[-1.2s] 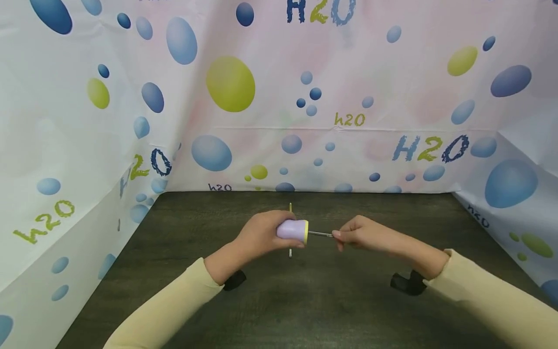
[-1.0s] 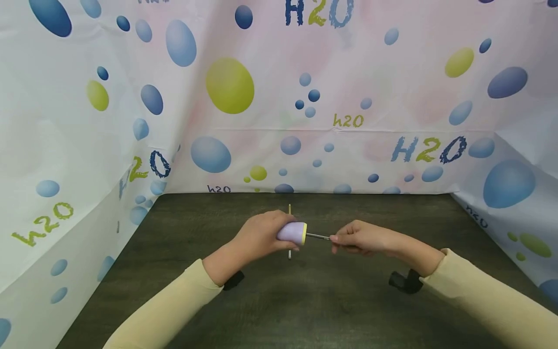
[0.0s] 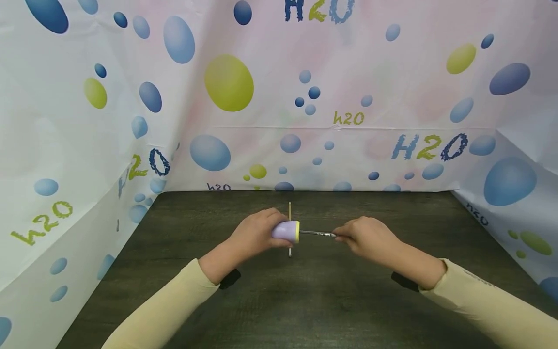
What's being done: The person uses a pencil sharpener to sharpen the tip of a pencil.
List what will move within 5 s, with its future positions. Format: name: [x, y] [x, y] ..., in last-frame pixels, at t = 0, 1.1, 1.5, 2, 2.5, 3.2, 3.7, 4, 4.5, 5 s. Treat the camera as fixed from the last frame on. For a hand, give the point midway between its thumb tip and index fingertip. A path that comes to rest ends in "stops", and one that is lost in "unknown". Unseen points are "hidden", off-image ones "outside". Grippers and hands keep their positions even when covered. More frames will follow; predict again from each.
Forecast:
purple and yellow pencil sharpener: [286, 231] [258, 214] [256, 216] [254, 218] [257, 221] [259, 226] stops
black pencil: [325, 234] [360, 226] [361, 218] [357, 214] [358, 214] [346, 219] [342, 221] stops
left hand: [287, 236] [261, 218] [259, 220] [257, 221] [260, 224] [262, 228] unknown
right hand: [334, 240] [374, 235] [376, 228] [369, 227] [362, 227] [348, 230] [343, 230] [341, 230] stops

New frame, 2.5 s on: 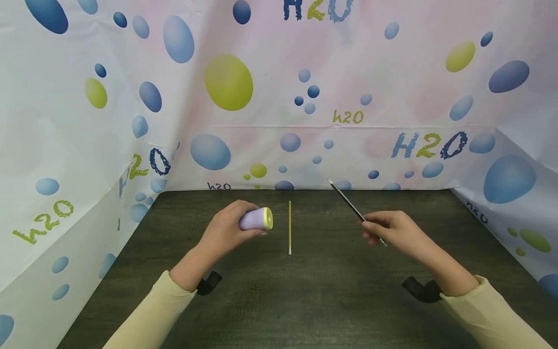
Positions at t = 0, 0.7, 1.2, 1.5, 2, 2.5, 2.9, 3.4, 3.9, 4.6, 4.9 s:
black pencil: [357, 212] [345, 218] [341, 219] [339, 220] [337, 219] [337, 219] [337, 219] [333, 219] [329, 220] [324, 226] [323, 227]
right hand: [361, 225] [348, 228] [343, 228] [341, 228] [339, 227] [337, 228] [338, 227] [333, 227] [329, 227] [323, 233] [322, 235]

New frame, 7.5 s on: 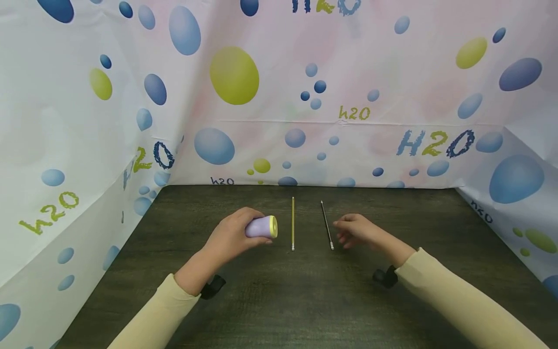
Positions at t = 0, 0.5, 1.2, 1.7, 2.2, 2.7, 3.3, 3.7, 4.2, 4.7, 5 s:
right hand: [334, 227] [323, 227] [307, 226] [299, 223] [297, 223] [293, 224] [291, 228] [293, 227] [294, 226] stops

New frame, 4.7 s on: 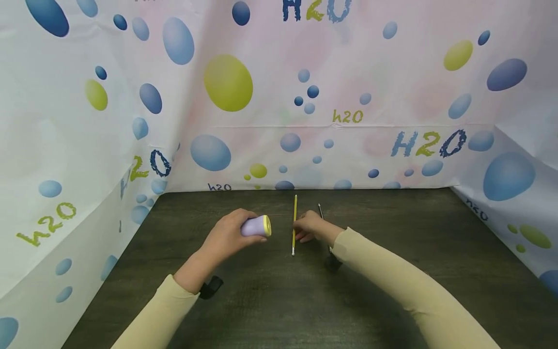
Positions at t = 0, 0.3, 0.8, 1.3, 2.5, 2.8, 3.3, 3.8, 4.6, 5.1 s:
purple and yellow pencil sharpener: [256, 227] [256, 226] [255, 226] [254, 227] [256, 219] [259, 218] [260, 218] [265, 218] [276, 225] [283, 231]
yellow pencil: [295, 225] [294, 223] [295, 219] [296, 216] [317, 217] [320, 217] [330, 218] [325, 222] [323, 227] [325, 231]
left hand: [259, 230] [260, 229] [258, 229] [257, 230] [259, 222] [261, 220] [263, 220] [269, 220] [281, 229] [290, 236]
right hand: [293, 227] [292, 225] [293, 221] [294, 220] [315, 223] [321, 223] [331, 225] stops

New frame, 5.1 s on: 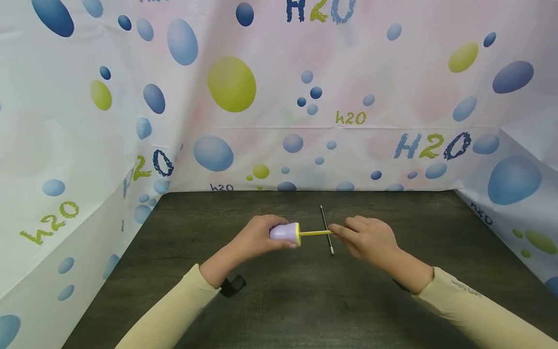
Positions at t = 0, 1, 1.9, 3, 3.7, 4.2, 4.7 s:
right hand: [331, 230] [330, 231] [339, 244] [339, 234] [338, 239] [333, 216] [330, 233]

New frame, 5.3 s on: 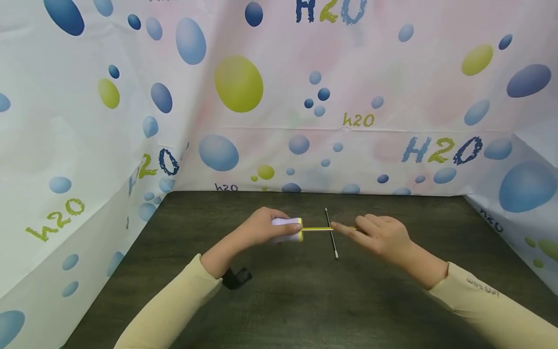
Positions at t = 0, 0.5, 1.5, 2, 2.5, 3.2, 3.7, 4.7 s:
purple and yellow pencil sharpener: [287, 229] [297, 234] [298, 240] [289, 245] [299, 234] [291, 245] [298, 240] [298, 243]
yellow pencil: [329, 229] [336, 243] [339, 248] [333, 237] [338, 239] [334, 237] [338, 246] [338, 250]
left hand: [294, 227] [303, 236] [307, 243] [298, 240] [308, 238] [301, 242] [307, 242] [307, 247]
right hand: [340, 221] [340, 249] [346, 254] [344, 227] [343, 246] [342, 233] [344, 253] [346, 259]

